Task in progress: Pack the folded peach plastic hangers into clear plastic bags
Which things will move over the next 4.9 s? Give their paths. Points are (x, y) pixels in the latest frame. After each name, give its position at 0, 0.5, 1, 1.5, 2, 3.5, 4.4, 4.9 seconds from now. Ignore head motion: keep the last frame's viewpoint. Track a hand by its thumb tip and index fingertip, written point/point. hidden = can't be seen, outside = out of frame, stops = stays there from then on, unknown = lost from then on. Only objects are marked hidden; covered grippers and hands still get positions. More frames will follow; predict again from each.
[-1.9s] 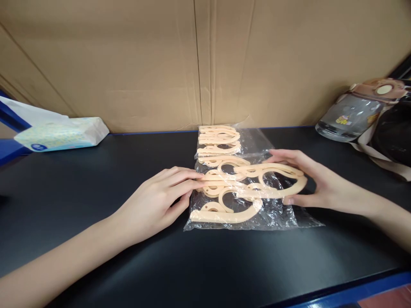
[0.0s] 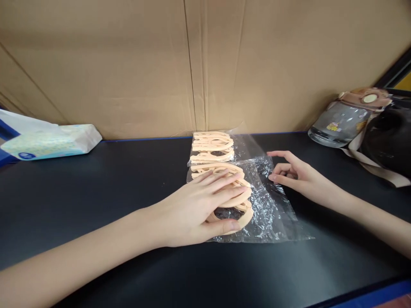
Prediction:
clear plastic bag of peach hangers: (236, 201) (250, 213) (241, 199) (240, 198) (236, 193) (283, 147) (209, 143) (208, 143)
clear plastic bag of peach hangers: (220, 146) (220, 146) (220, 146) (220, 146) (220, 146) (211, 150) (208, 161) (208, 161)
left hand: (240, 226)/(248, 190) (271, 265)/(282, 216) (259, 220)/(289, 219) (259, 226)/(265, 232) (247, 234)/(248, 247) (215, 141)/(223, 145) (199, 136)/(198, 137) (196, 140)/(182, 129)
right hand: (270, 176)/(266, 158) (263, 168)/(252, 142) (249, 197)/(232, 169) (254, 177)/(239, 163) (239, 180)/(244, 166) (284, 140)/(277, 135) (208, 131)/(227, 108) (200, 137)/(202, 133)

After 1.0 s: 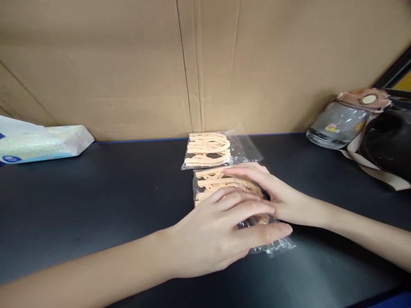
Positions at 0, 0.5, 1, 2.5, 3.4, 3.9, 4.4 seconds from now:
clear plastic bag of peach hangers: (236, 205) (234, 204) (230, 199) (281, 149) (203, 145) stops
clear plastic bag of peach hangers: (216, 150) (216, 150) (216, 150) (206, 153) (203, 164) stops
left hand: (253, 230)/(285, 230) (254, 236)/(260, 242) (241, 246)/(241, 260) (210, 143)/(218, 147) (193, 139)/(192, 140) (190, 143)/(176, 130) (191, 142)/(194, 131)
right hand: (244, 204)/(226, 174) (249, 183)/(234, 168) (233, 186)/(240, 170) (281, 142)/(274, 137) (203, 133)/(223, 109) (195, 140)/(197, 134) (202, 160)/(197, 131)

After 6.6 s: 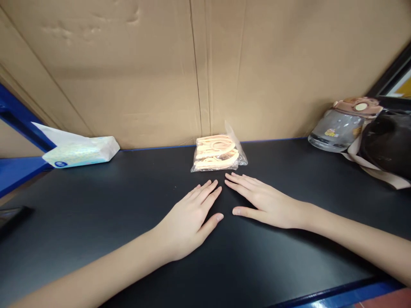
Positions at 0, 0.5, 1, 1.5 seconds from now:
left hand: (223, 216)/(220, 189) (216, 209)/(220, 190) stops

